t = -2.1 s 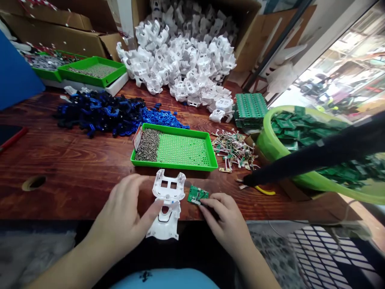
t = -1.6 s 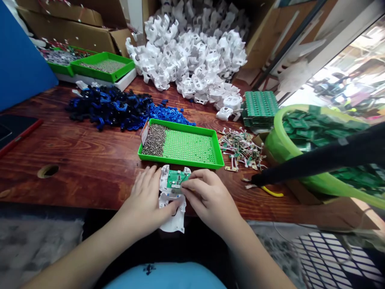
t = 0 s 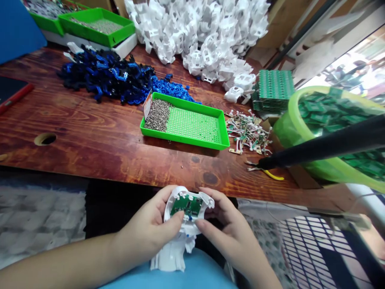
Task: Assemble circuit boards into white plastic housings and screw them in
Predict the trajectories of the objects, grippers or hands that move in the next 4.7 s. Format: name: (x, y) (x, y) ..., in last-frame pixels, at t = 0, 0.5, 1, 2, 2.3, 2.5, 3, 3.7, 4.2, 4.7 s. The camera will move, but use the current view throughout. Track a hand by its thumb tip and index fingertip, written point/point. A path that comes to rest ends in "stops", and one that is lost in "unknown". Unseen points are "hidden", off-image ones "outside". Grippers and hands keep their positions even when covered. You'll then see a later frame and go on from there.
white plastic housing shell: (179, 229) (161, 217) (156, 212) (166, 182) (168, 174) (170, 169) stops
green main circuit board: (186, 206) (165, 187) (161, 185) (169, 163) (171, 157) (173, 153) stops
small blue plastic button: hidden hidden hidden hidden hidden hidden (128, 105) (154, 146) (173, 171) (169, 171)
left hand: (192, 210)/(193, 198) (169, 194)/(168, 180) (161, 193)/(159, 174) unknown
right hand: (201, 214)/(204, 190) (177, 188)/(178, 173) (168, 189)/(167, 173) (243, 153)/(240, 153) (234, 150)/(230, 145) (235, 152)/(231, 147) (234, 151)/(229, 150) (240, 154)/(236, 153) (239, 153)/(236, 152) unknown

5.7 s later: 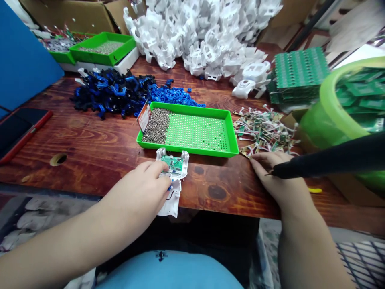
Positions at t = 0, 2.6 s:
left hand: (164, 187)/(166, 188) (158, 200)/(158, 162)
right hand: (252, 160)/(251, 159) (160, 225)/(167, 196)

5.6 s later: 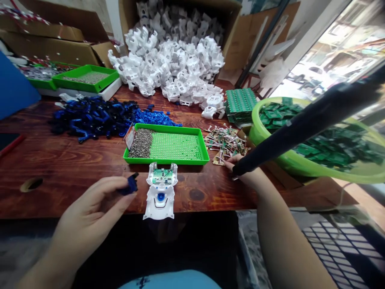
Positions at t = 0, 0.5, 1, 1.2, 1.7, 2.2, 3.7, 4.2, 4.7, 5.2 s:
dark blue plastic visor piece: (129, 186) (130, 194) (136, 203) (134, 215) (143, 249) outside hidden (130, 272) (128, 271) (127, 279)
small circuit board with wire connector: hidden (238, 176) (218, 197) (216, 198) (215, 199) (173, 269) (168, 253) (167, 247) (168, 249) (169, 250)
left hand: (132, 196)/(128, 183) (132, 204)/(131, 194) (135, 207)/(130, 199) (134, 217)/(131, 201) (149, 251)/(156, 252) (143, 285)/(154, 286) (156, 253)/(166, 244) (156, 247)/(164, 245) (155, 251)/(165, 245) (152, 255)/(165, 255)
right hand: (225, 160)/(227, 164) (241, 153)/(243, 154) (232, 193)/(230, 193) (231, 190)/(227, 187) (222, 210)/(218, 203) (196, 270)/(182, 270) (182, 258)/(176, 249) (179, 250)/(172, 240) (181, 249)/(175, 247) (183, 257)/(177, 230)

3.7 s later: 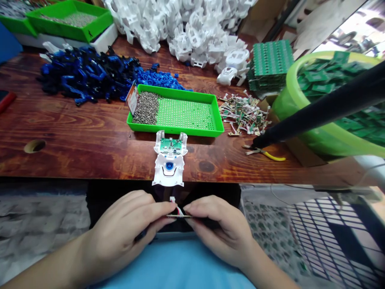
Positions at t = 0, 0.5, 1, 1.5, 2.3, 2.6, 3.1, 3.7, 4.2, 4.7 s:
dark blue plastic visor piece: hidden (142, 230) (140, 229) (140, 235) (173, 212) (180, 217) (184, 215) (187, 221) (184, 219) (178, 211)
small circuit board with wire connector: (179, 216) (178, 211) (179, 213) (180, 213) (206, 192) (212, 193) (188, 210) (191, 215) (187, 215) (183, 209)
left hand: (167, 215)/(177, 208) (166, 211)/(175, 209) (165, 213)/(176, 209) (163, 217)/(176, 218) (171, 212)/(182, 192) (183, 214)/(182, 208) (190, 220)/(194, 209) (191, 227)/(192, 222) (188, 222)/(191, 221) (186, 215)/(185, 212)
right hand: (193, 221)/(187, 214) (190, 214)/(184, 206) (192, 214)/(186, 211) (193, 220)/(189, 197) (214, 199)/(213, 189) (218, 202)/(219, 191) (203, 217)/(194, 212) (201, 220)/(194, 213) (201, 220)/(189, 213) (198, 216)/(186, 212)

